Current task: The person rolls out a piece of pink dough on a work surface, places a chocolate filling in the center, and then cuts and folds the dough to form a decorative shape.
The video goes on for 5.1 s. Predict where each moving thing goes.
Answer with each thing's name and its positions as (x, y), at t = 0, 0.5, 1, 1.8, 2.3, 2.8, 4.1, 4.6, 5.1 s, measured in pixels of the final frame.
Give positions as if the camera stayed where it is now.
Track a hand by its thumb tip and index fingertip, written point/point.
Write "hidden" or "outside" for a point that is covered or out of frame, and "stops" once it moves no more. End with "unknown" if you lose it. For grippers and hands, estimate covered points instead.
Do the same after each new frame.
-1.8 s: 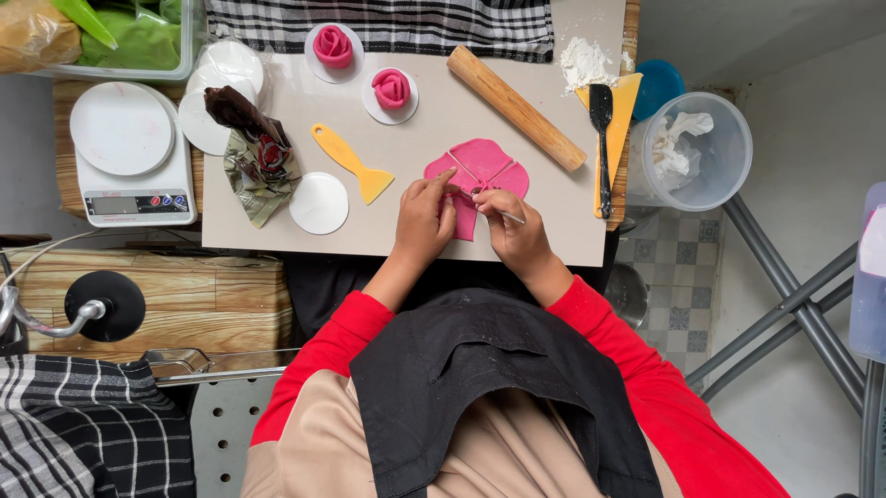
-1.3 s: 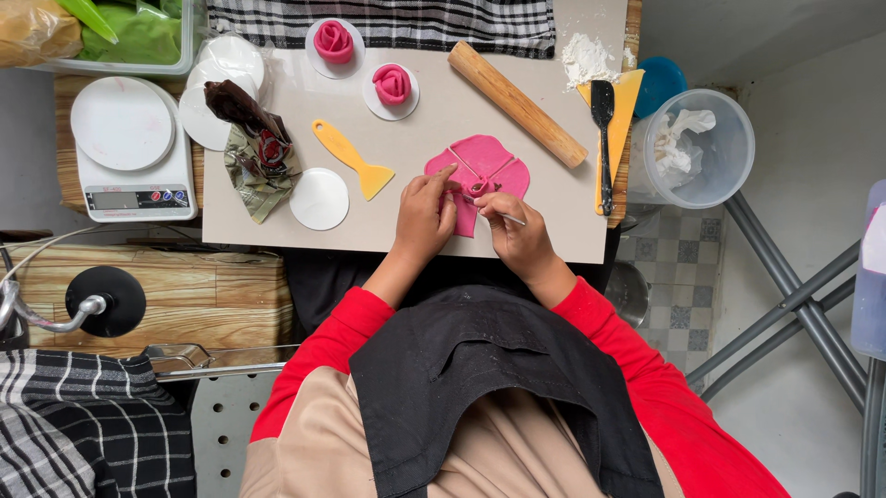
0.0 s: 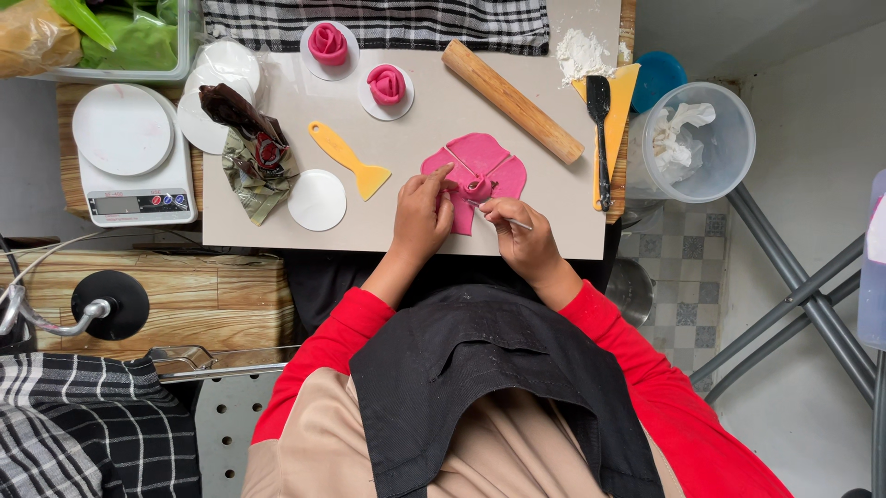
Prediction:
thin metal chopstick: (501, 216) (506, 217) (532, 208) (527, 207) (527, 204) (526, 202) (520, 180) (521, 180) (526, 185)
right hand: (487, 212)/(490, 220) (494, 212)/(497, 220) (524, 201)/(525, 211) (516, 199)/(518, 210) (513, 197)/(514, 208) (514, 195)/(513, 206) (511, 174)/(511, 185) (512, 173)/(514, 182) (517, 178)/(517, 188)

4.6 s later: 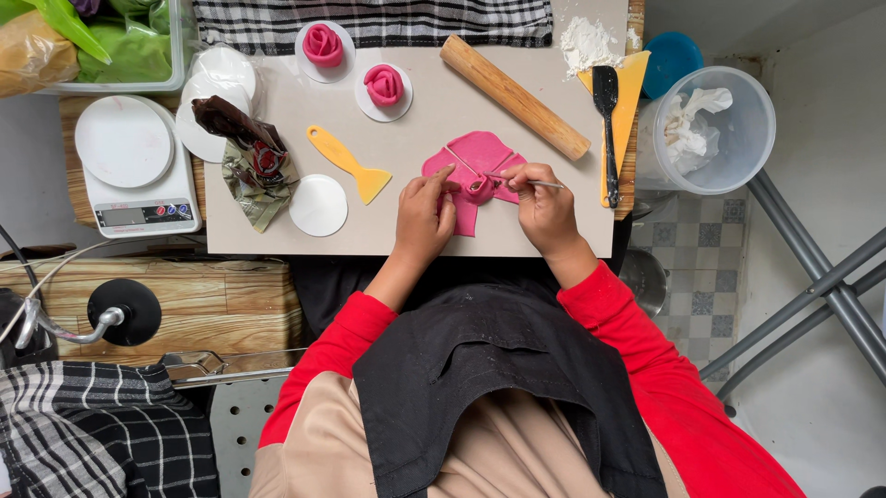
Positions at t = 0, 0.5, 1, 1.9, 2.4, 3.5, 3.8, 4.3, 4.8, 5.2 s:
thin metal chopstick: (523, 181) (529, 187) (550, 188) (562, 156) (555, 154) (551, 163) (538, 157) (474, 184) (453, 183) (451, 182)
left hand: (447, 198)/(455, 166) (447, 198)/(455, 166) (443, 198)/(452, 168) (420, 184)/(424, 165) (429, 189)/(427, 165) (432, 186)/(431, 162) (419, 189)/(419, 166) (433, 219)/(423, 186) (425, 231)/(427, 215) (422, 229)/(430, 226)
right hand: (514, 174)/(516, 184) (519, 180)/(520, 190) (539, 181)/(540, 191) (567, 170)/(561, 159) (551, 156)/(550, 156) (575, 204)/(591, 195) (572, 194)/(588, 196) (526, 172)/(534, 165) (480, 149)/(485, 136) (470, 145)/(476, 131)

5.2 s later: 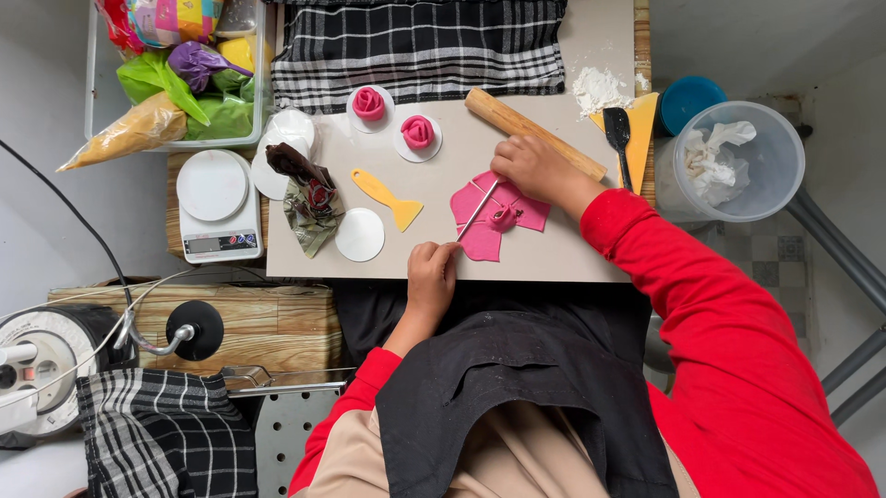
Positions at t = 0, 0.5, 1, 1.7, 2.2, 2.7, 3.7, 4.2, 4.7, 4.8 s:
thin metal chopstick: (476, 212) (466, 206) (458, 205) (448, 205) (441, 199) (436, 187) (453, 187) stops
left hand: (449, 253)/(456, 250) (443, 247)/(448, 245) (437, 245)/(442, 245) (430, 240)/(427, 241) (427, 232)/(423, 235) (432, 230)/(427, 226) (466, 211)/(462, 198) (479, 220)/(479, 212) (490, 233)/(488, 213) (491, 234)/(490, 214)
right hand: (493, 179)/(499, 167) (478, 176)/(491, 164) (467, 175)/(481, 159) (448, 164)/(465, 145) (442, 152)/(454, 137) (464, 186)/(467, 182) (470, 187)/(478, 189) (482, 180)/(483, 183) (489, 186)/(488, 186) (493, 186)/(492, 188)

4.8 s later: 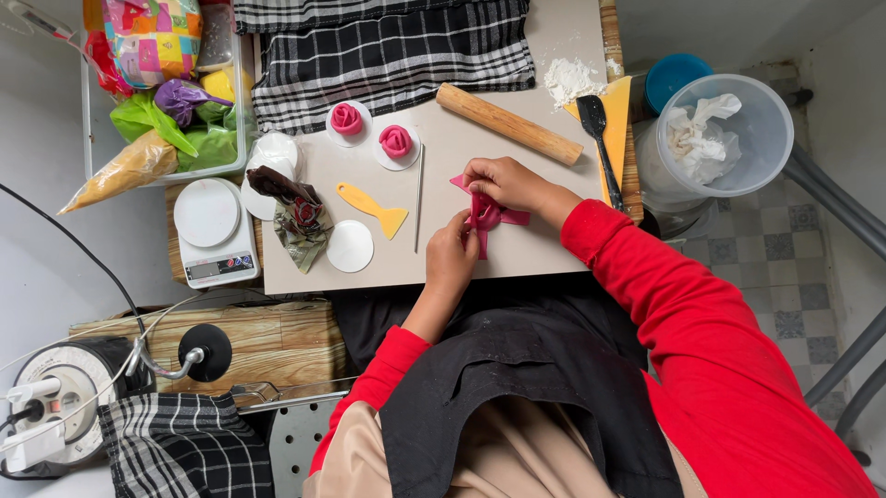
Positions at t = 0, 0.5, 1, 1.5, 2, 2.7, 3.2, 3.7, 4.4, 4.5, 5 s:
thin metal chopstick: (419, 198) (419, 198) (419, 198) (419, 198) (419, 198) (419, 198) (419, 198) (419, 198) (421, 189) (411, 185) (491, 238)
left hand: (473, 233)/(470, 213) (478, 235)/(473, 210) (478, 232)/(470, 204) (479, 234)/(469, 202) (482, 231)/(469, 202) (486, 228)/(474, 205) (485, 229)/(474, 200) (442, 221)/(420, 200) (417, 221)/(405, 222) (418, 218)/(406, 219) (475, 262)/(475, 261)
right hand: (468, 186)/(468, 188) (480, 189)/(482, 188) (492, 194)/(487, 189) (497, 200)/(489, 175) (496, 204)/(490, 178) (505, 208)/(497, 182) (502, 208)/(494, 179) (518, 200)/(515, 173) (521, 205)/(519, 182) (519, 206)/(519, 184) (508, 215)/(538, 204)

